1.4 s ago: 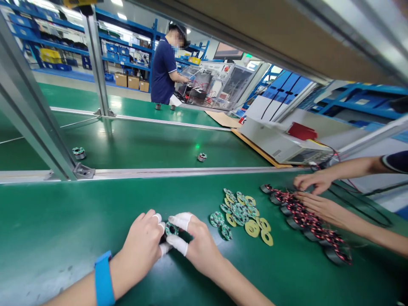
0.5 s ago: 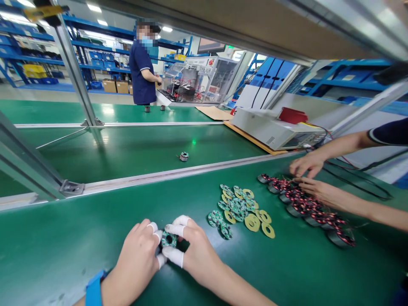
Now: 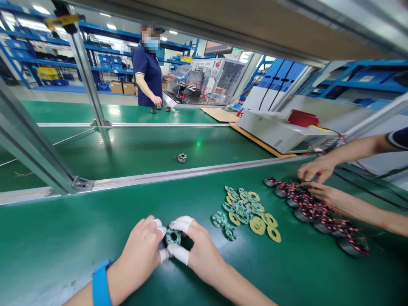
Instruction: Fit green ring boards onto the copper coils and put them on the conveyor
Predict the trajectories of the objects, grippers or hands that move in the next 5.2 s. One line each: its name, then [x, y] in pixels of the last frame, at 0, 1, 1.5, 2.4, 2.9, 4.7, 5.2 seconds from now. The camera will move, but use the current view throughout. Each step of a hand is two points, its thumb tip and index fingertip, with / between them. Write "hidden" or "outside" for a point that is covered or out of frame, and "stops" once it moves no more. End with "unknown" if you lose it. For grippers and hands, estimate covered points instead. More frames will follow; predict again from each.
green ring board: [173, 237] [167, 235] [151, 249] [161, 244] [131, 260] [129, 161] [79, 190]
copper coil: [171, 240] [167, 238] [150, 250] [162, 246] [133, 261] [130, 164] [82, 195]
left hand: [162, 245]/[163, 241] [165, 244]/[168, 242] [161, 244]/[174, 233] [173, 259]/[177, 259] [181, 254]/[180, 239] [145, 160]/[144, 159] [162, 243]/[176, 217]
right hand: [172, 246]/[167, 230] [172, 244]/[168, 231] [174, 244]/[169, 231] [180, 245]/[169, 229] [179, 229]/[176, 227] unknown

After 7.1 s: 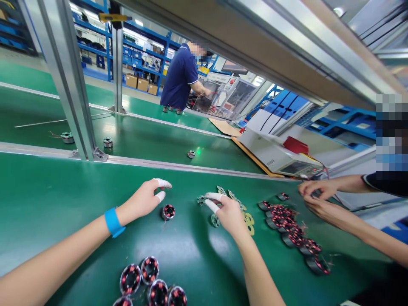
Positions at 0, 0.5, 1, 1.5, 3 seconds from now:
green ring board: [201, 201] [183, 205] [186, 201] [179, 203] [170, 209]
left hand: [161, 194]/[171, 188] [180, 207]/[179, 213] [179, 216]/[173, 201] [170, 225]/[162, 211] [165, 221]/[167, 209]
right hand: [207, 201]/[202, 198] [187, 204]/[181, 200] [183, 206]/[185, 196] [177, 210]/[176, 203] [169, 216]/[166, 204]

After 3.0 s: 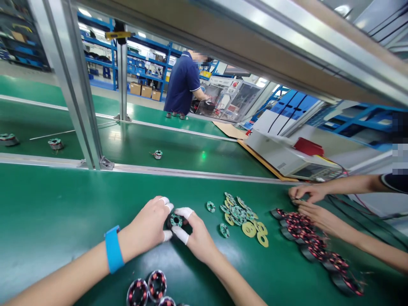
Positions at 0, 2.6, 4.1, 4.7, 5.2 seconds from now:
copper coil: [172, 222] [126, 152] stops
green ring board: [176, 220] [142, 149] stops
copper coil: [157, 285] [174, 221] stops
left hand: [172, 231]/[173, 219] [166, 185]/[169, 180] [171, 228]/[179, 208] [172, 228]/[180, 215] [168, 225]/[179, 213]
right hand: [176, 226]/[172, 214] [172, 237]/[172, 214] [212, 208]/[207, 203] [190, 218]/[194, 231] [194, 219]/[194, 230]

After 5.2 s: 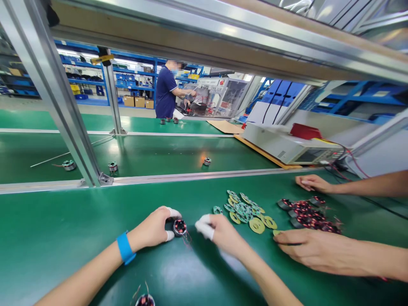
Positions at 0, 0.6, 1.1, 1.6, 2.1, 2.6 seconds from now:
green ring board: hidden [196, 213] [197, 210] [182, 223] stops
left hand: [172, 234]/[182, 220] [184, 215]/[185, 222] [191, 236]/[179, 221] [189, 239]/[175, 228] [185, 234]/[173, 229] [183, 238]/[175, 228]
right hand: [198, 224]/[199, 236] [198, 213]/[194, 206] [194, 217]/[193, 208] [183, 232]/[179, 218] [182, 231]/[179, 220] [184, 232]/[176, 222]

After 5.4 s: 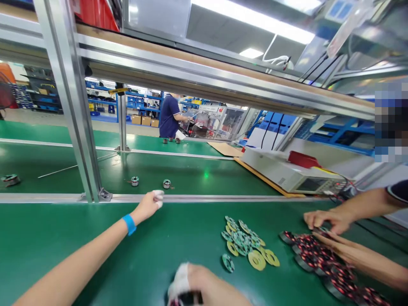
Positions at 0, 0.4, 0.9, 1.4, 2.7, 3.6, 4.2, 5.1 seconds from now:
copper coil: [177, 301] [174, 251] [171, 251] [172, 251] [172, 251] [169, 250] [173, 250] [172, 252]
green ring board: hidden hidden hidden hidden [190, 236] [175, 247] [194, 230] hidden
left hand: [161, 203]/[165, 194] [161, 261]/[181, 234] [169, 257]/[178, 250] [171, 263]/[174, 249] [178, 274]/[171, 248] [180, 259]/[168, 249] [177, 267]/[167, 250] [169, 243]/[171, 252]
right hand: outside/[168, 303] [178, 264]/[175, 238] [175, 274]/[174, 286] [207, 252]/[197, 247] [187, 242]/[188, 232] [174, 257]/[172, 240] [190, 235]/[191, 226] [177, 245]/[177, 251]

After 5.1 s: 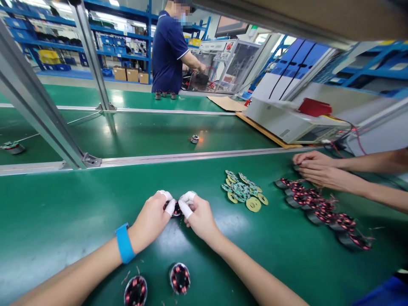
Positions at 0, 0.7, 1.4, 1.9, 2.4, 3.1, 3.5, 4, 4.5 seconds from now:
green ring board: hidden [191, 197] [186, 199] [178, 208] [187, 199] [188, 197] [183, 203] [177, 207] [178, 206]
left hand: [171, 202]/[174, 208] [170, 190]/[172, 199] [177, 198]/[177, 203] unknown
right hand: [179, 202]/[180, 207] [192, 193]/[187, 192] [188, 200]/[185, 197] [171, 222]/[175, 201] [183, 207]/[185, 198] [186, 205]/[181, 193] [180, 211]/[176, 200] [175, 213]/[172, 205] [179, 212]/[174, 199]

